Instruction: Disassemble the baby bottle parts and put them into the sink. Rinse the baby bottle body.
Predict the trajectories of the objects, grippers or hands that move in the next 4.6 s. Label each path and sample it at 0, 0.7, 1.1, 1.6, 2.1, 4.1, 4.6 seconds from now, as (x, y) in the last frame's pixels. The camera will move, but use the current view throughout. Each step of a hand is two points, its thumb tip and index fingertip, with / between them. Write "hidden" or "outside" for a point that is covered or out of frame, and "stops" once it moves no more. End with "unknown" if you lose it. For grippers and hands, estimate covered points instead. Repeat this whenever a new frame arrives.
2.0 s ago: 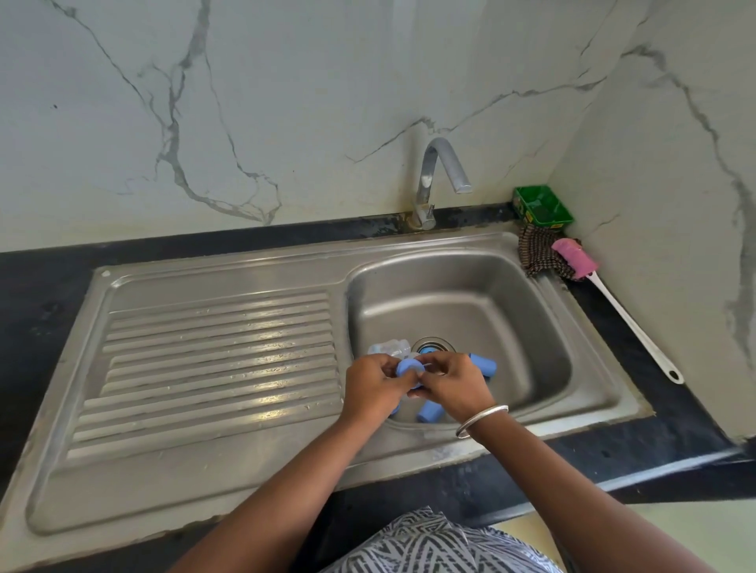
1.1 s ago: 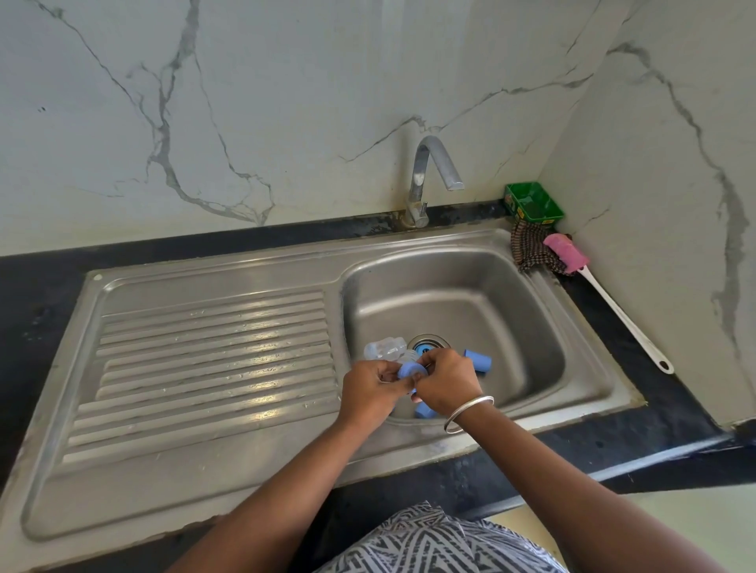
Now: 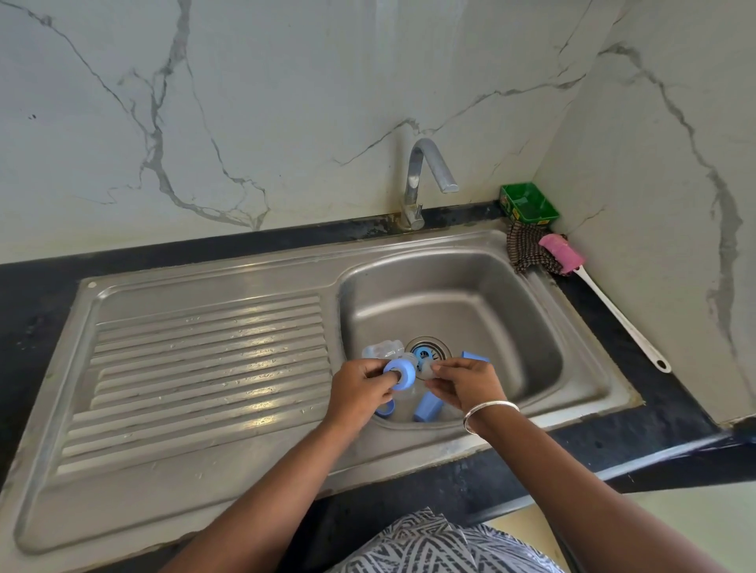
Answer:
blue bottle collar ring: (399, 373) (414, 393) (478, 388) hidden hidden (482, 370) (482, 370)
clear baby bottle body with cartoon print: (383, 351) (383, 351) (383, 351) (383, 351) (392, 351) (430, 271) (428, 265)
left hand: (398, 374)/(405, 372) (414, 373)/(416, 386) (388, 370)/(395, 371) (400, 361)/(406, 361) (384, 358)/(373, 338) (446, 283)/(425, 261) (443, 278)/(420, 259)
right hand: (433, 374)/(432, 371) (415, 397)/(416, 384) (484, 385)/(481, 379) (469, 367)/(465, 364) (415, 348)/(412, 349) unknown

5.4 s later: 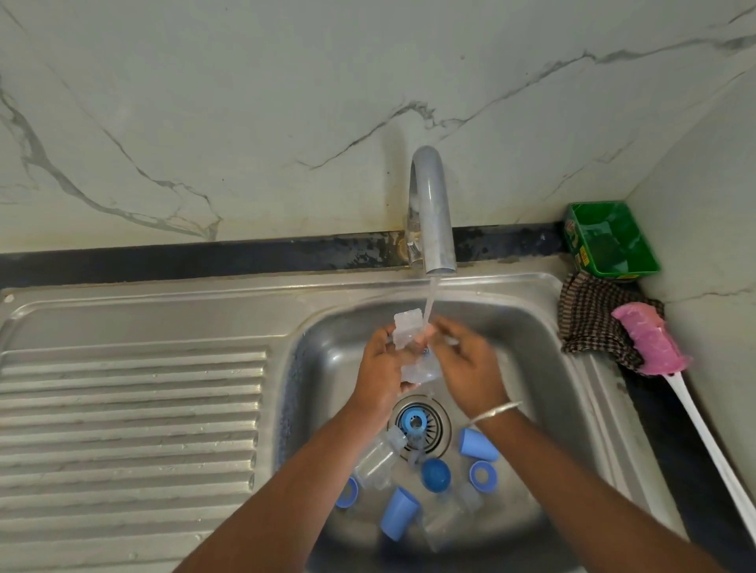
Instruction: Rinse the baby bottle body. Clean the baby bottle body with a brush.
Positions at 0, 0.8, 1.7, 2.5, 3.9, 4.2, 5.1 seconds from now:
clear baby bottle body with cartoon print: (415, 347) (427, 350) (415, 344) (420, 385) (477, 442) (430, 455) (368, 472)
pink sponge brush with white handle: (688, 404) (688, 404) (688, 404) (688, 404) (572, 384) (512, 427) (395, 516)
chrome tap handle: (413, 248) (413, 248) (413, 248) (431, 252) (415, 251) stops
left hand: (418, 348)/(418, 333) (420, 345)/(430, 340) (435, 373)/(412, 332) (437, 358)/(419, 377) (474, 392)/(491, 426) (429, 439)/(451, 453) (340, 409)/(385, 432)
right hand: (427, 328)/(420, 322) (424, 334)/(413, 341) (443, 334)/(437, 304) (429, 248)/(430, 269) (574, 397)/(573, 349) (501, 430)/(493, 407) (390, 541)/(358, 487)

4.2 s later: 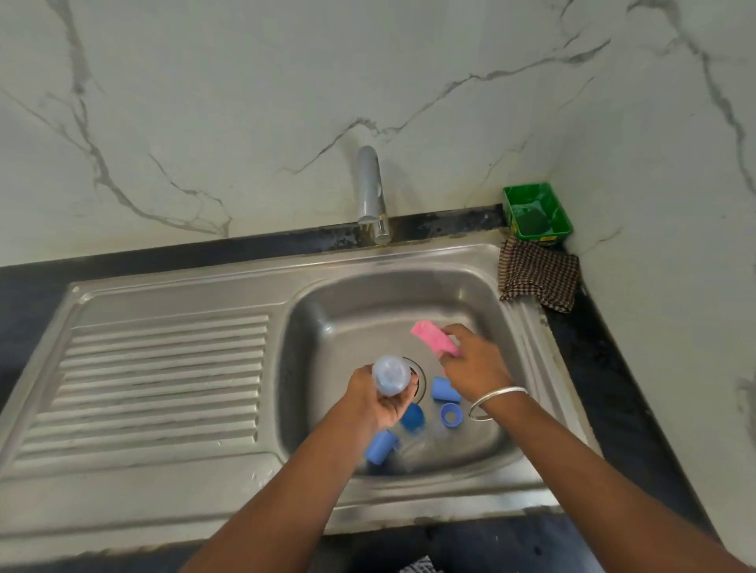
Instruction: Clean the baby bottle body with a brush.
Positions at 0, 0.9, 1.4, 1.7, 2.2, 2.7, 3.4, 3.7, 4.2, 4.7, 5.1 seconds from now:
clear baby bottle body with cartoon print: (391, 376) (342, 383) (333, 377) (318, 374) (331, 383) (346, 384) (341, 379) (310, 365) (338, 377) (333, 363) (328, 379)
pink sponge brush with white handle: (454, 352) (348, 403) (359, 375) (358, 406) (371, 395) (371, 385) (373, 377) (366, 420) (361, 364) (375, 393) (436, 443)
left hand: (391, 366)/(409, 376) (320, 340)/(353, 353) (321, 340)/(345, 348) (307, 339)/(328, 353) (329, 351)/(343, 355) (323, 352)/(358, 356) (327, 353)/(354, 355) (312, 336)/(335, 348) (318, 348)/(356, 347) (305, 342)/(338, 343) (328, 369)/(343, 365)
right hand: (440, 350)/(436, 335) (348, 407)/(326, 374) (345, 371)/(331, 333) (343, 397)/(329, 363) (351, 375)/(338, 349) (354, 373)/(337, 341) (353, 362)/(340, 336) (349, 388)/(326, 366) (345, 354)/(332, 329) (345, 377)/(341, 347) (348, 411)/(334, 380)

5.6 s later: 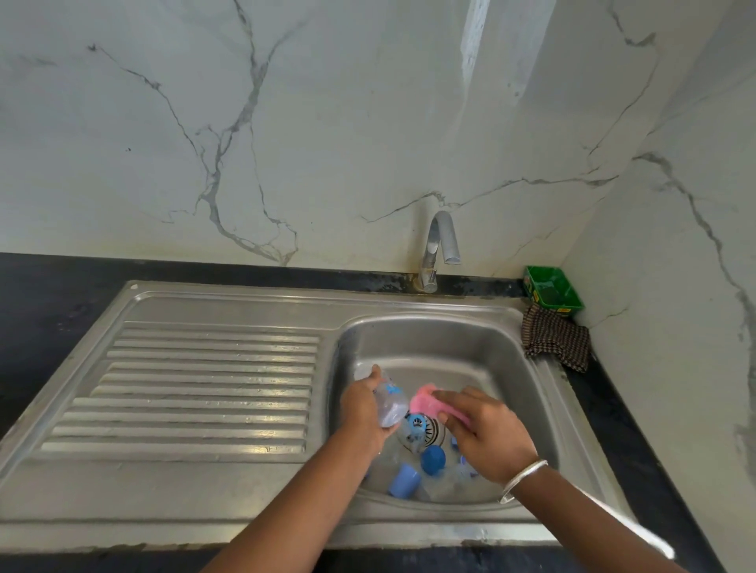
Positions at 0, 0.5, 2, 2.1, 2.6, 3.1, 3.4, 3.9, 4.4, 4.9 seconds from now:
clear baby bottle body with cartoon print: (386, 401) (402, 424) (405, 412) (403, 412) (410, 408) (405, 403) (411, 413) (400, 411) (403, 410) (404, 421)
pink sponge brush with white handle: (520, 458) (453, 403) (491, 413) (491, 412) (487, 415) (471, 411) (487, 437) (490, 429) (555, 445) (537, 418)
left hand: (384, 369)/(393, 381) (429, 410)/(406, 396) (429, 396)/(431, 395) (427, 405)/(429, 394) (410, 387)/(425, 392) (425, 413)/(436, 395) (429, 446)/(412, 401) (407, 438)/(398, 397) (407, 434)/(403, 399) (415, 447)/(407, 405)
right hand: (440, 414)/(429, 381) (421, 389)/(403, 356) (431, 388)/(413, 360) (434, 388)/(418, 362) (442, 391)/(430, 362) (442, 399)/(431, 373) (454, 387)/(437, 375) (452, 394)/(437, 394) (426, 391)/(440, 398) (434, 416)/(419, 407)

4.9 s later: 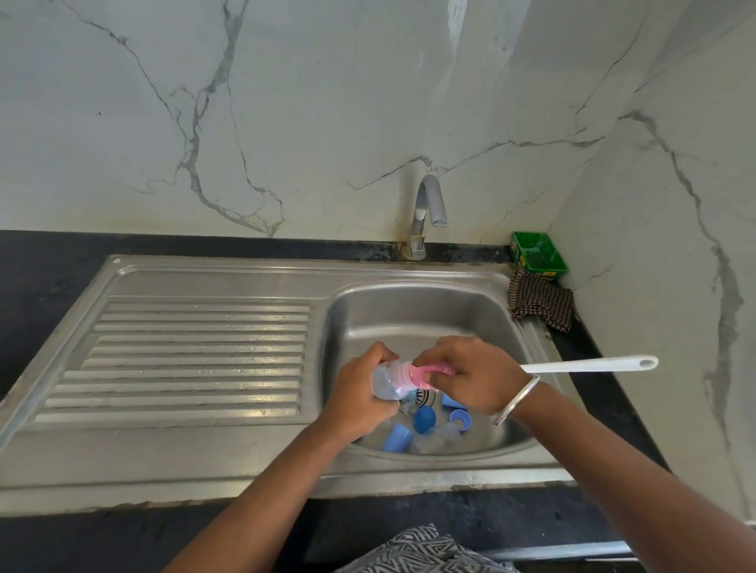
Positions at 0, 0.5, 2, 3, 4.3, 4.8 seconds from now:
clear baby bottle body with cartoon print: (395, 379) (392, 378) (372, 385) (368, 388) (383, 388) (389, 375)
pink sponge brush with white handle: (521, 369) (532, 386) (458, 352) (452, 373) (464, 355) (457, 403)
left hand: (406, 402)/(397, 364) (397, 399)/(399, 359) (379, 389)/(387, 390) (377, 409)/(381, 385) (394, 408)/(386, 392) (374, 381)/(406, 351)
right hand: (423, 371)/(409, 365) (453, 382)/(439, 375) (453, 346)/(429, 350) (432, 375)/(412, 371) (434, 374)/(436, 380) (440, 389)/(439, 419)

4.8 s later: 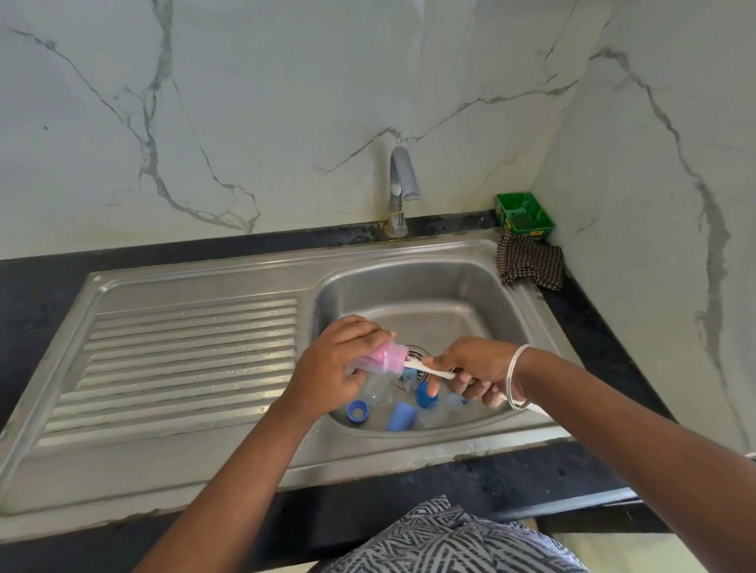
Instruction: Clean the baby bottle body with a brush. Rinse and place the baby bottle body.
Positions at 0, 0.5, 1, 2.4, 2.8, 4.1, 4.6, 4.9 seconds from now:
clear baby bottle body with cartoon print: (377, 357) (369, 373) (387, 357) (432, 327) (457, 329) (395, 272) (405, 268) (406, 268)
pink sponge brush with white handle: (446, 376) (456, 345) (468, 374) (596, 267) (602, 276) (536, 238) stops
left hand: (363, 365)/(390, 331) (364, 396)/(377, 374) (389, 378)/(399, 342) (452, 344)/(442, 325) (479, 340)/(462, 319) (413, 287)/(401, 261) (424, 282)/(413, 256) (424, 283)/(413, 257)
right hand: (429, 365)/(430, 394) (419, 359)/(417, 357) (417, 362)/(417, 379) (549, 293)/(545, 298) (573, 300)/(572, 305) (403, 217)/(400, 226) unknown

